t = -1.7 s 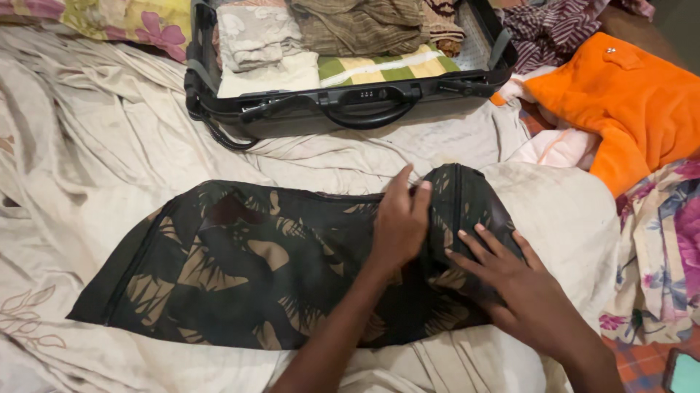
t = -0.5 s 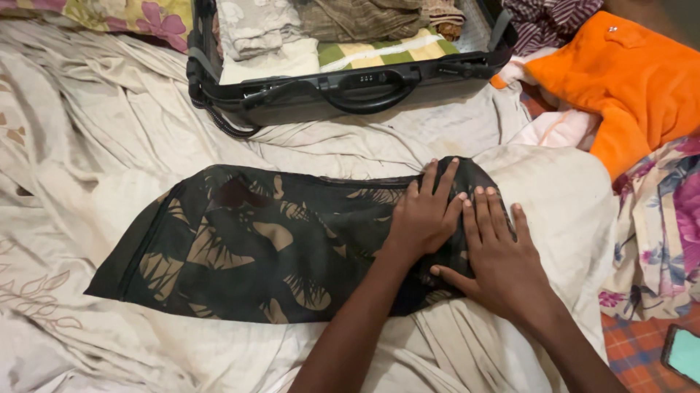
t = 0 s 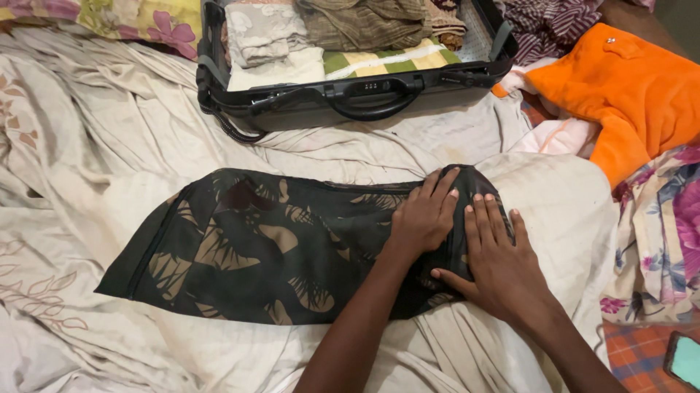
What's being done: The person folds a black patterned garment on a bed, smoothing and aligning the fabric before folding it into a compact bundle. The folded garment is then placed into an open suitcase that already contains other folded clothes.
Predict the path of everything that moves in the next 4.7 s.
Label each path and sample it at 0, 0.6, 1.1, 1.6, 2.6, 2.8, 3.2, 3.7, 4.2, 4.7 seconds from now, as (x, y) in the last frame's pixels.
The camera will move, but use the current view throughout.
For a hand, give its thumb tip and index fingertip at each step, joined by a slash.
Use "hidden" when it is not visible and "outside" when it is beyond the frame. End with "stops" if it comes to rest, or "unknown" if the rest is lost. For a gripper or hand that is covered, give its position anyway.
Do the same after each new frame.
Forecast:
left hand: (455, 200)/(456, 178) (452, 195)/(452, 177) (451, 193)/(452, 168) (452, 195)/(452, 168) (477, 223)/(442, 182) (477, 226)/(441, 183) (474, 228)/(440, 184) (473, 227)/(439, 183) (456, 219)/(424, 183) (448, 218)/(415, 186)
right hand: (437, 273)/(471, 203) (434, 274)/(468, 202) (483, 216)/(496, 194) (458, 286)/(462, 233) (487, 304)/(475, 288) (486, 306)/(472, 287) (493, 236)/(511, 218) (486, 232)/(501, 220) (464, 210)/(468, 207) (494, 183)/(450, 190)

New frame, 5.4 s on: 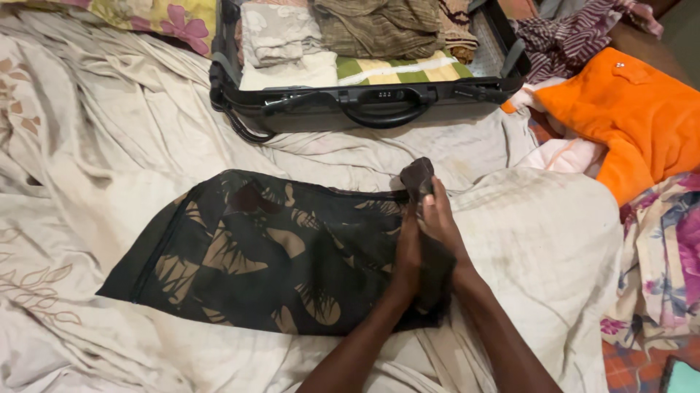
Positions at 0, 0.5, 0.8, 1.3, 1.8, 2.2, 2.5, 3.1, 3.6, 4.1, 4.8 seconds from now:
dark camouflage-patterned garment: (295, 253) (284, 253) (288, 253) (286, 253) (285, 253) (280, 258) (283, 258) (322, 227) (356, 231) (352, 233) (349, 226)
left hand: (419, 228)/(418, 205) (364, 230)/(370, 231) (369, 270)/(364, 238) (366, 289)/(355, 213) (380, 270)/(364, 235) (365, 261)/(349, 236) (292, 184)/(265, 173) (318, 145)/(294, 137) (395, 178)/(370, 186) (403, 215)/(386, 218) (407, 190)/(386, 198)
right hand: (433, 199)/(435, 179) (366, 236)/(378, 198) (366, 239)/(376, 203) (388, 216)/(398, 193) (386, 215)/(405, 204) (379, 197)/(392, 212) (385, 199)/(382, 201) (436, 171)/(441, 171) (442, 176)/(460, 172) (409, 182)/(425, 146) (408, 183)/(424, 164)

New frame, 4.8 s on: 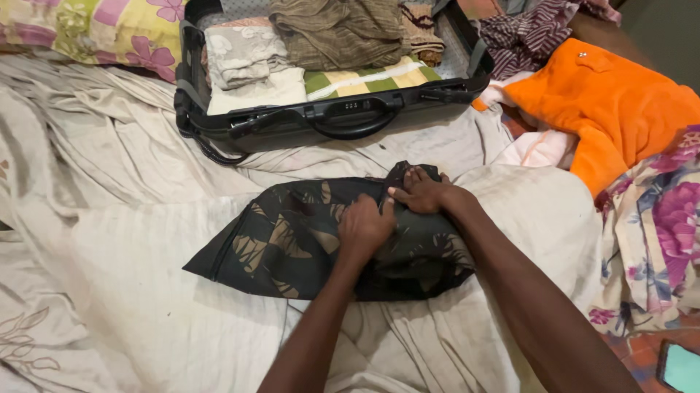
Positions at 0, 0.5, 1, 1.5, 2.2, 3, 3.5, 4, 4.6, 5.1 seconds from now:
left hand: (390, 201)/(371, 210) (394, 163)/(397, 182) (393, 179)/(392, 186) (392, 182)/(382, 185) (402, 196)/(378, 189) (408, 201)/(377, 182) (411, 221)/(397, 196) (408, 225)/(394, 199) (405, 225)/(391, 199) (381, 217)/(367, 197)
right hand: (393, 193)/(408, 174) (423, 179)/(415, 160) (420, 185)/(410, 169) (404, 194)/(408, 167) (403, 204)/(408, 171) (417, 225)/(412, 198) (417, 212)/(419, 188) (418, 190)/(444, 172) (411, 196)/(411, 195) (397, 184)/(383, 187)

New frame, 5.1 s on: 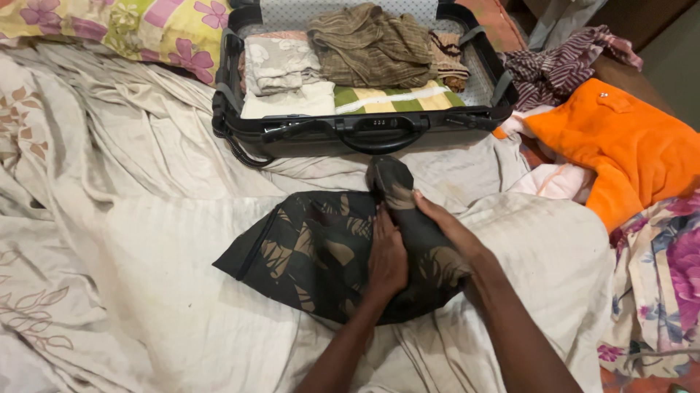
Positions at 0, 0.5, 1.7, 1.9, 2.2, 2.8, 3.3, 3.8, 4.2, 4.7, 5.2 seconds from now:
dark camouflage-patterned garment: (352, 251) (335, 251) stops
left hand: (398, 225)/(384, 204) (356, 228)/(381, 213) (332, 228)/(350, 236) (336, 226)/(348, 234) (336, 228)/(323, 232) (373, 282)/(348, 238) (372, 287)/(344, 247) (364, 268)/(347, 248) (370, 247)/(341, 216) (368, 258)/(343, 223) (367, 259)/(342, 226)
right hand: (419, 193)/(403, 195) (384, 214)/(373, 201) (349, 249)/(339, 224) (350, 249)/(343, 219) (350, 245)/(356, 205) (359, 233)/(360, 202) (339, 225)/(344, 193) (335, 219)/(334, 192) (344, 210)/(337, 189) (364, 200)/(383, 168) (366, 209)/(392, 220)

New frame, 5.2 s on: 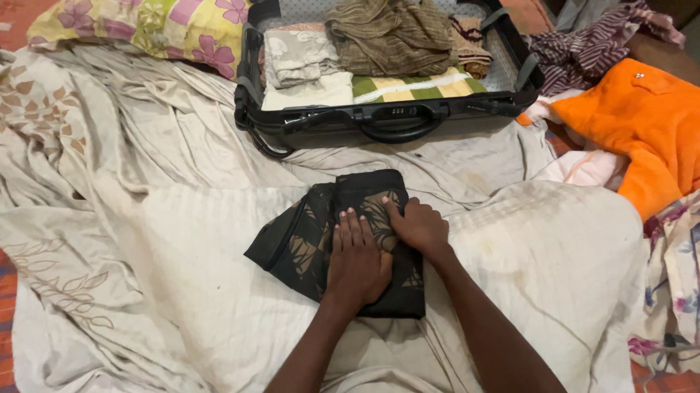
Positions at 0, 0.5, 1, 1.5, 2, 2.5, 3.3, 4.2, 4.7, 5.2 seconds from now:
dark camouflage-patterned garment: (350, 243) (353, 239) (339, 232) (300, 232) (317, 228) (327, 212) (324, 187) (306, 168) (317, 173) (396, 177)
left hand: (385, 252)/(360, 219) (381, 245)/(350, 212) (336, 211)/(342, 205) (290, 213)/(263, 217) (305, 212)/(276, 221) (306, 205)/(304, 193) (313, 198)/(309, 177) (291, 190)/(301, 168) (294, 191)/(304, 179) (338, 205)/(351, 220)
right hand: (383, 202)/(411, 213) (394, 187)/(382, 200) (379, 195)/(363, 189) (287, 215)/(287, 186) (348, 210)/(339, 207) (371, 195)/(347, 196) (378, 234)/(369, 213) (371, 187)/(365, 178) (413, 170)/(383, 169) (446, 161)/(439, 153)

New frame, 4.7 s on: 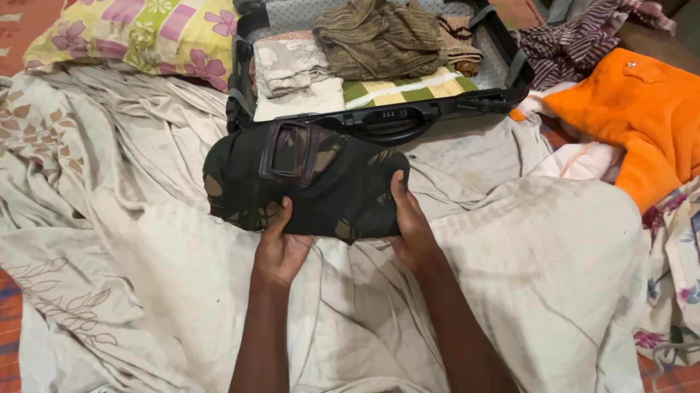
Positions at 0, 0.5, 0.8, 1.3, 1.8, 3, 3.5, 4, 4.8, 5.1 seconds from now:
dark camouflage-patterned garment: (308, 181) (385, 182) (374, 198) (357, 217) (352, 217) (355, 223) (346, 215) (348, 226) (350, 213) (375, 256)
left hand: (286, 200)/(296, 188) (330, 213)/(345, 226) (284, 209)/(327, 213) (329, 234)/(330, 213) (330, 249)/(334, 215) (332, 215)/(334, 204) (304, 224)/(319, 200) (303, 210)/(307, 199) (226, 229)/(290, 194) (280, 222)/(314, 219)
right hand: (403, 174)/(375, 174) (431, 165)/(425, 157) (327, 236)/(330, 199) (366, 207)/(367, 197) (403, 185)/(378, 186) (378, 194)/(409, 164) (383, 184)/(381, 206) (390, 194)/(384, 210) (423, 188)/(410, 198) (418, 208)/(424, 212)

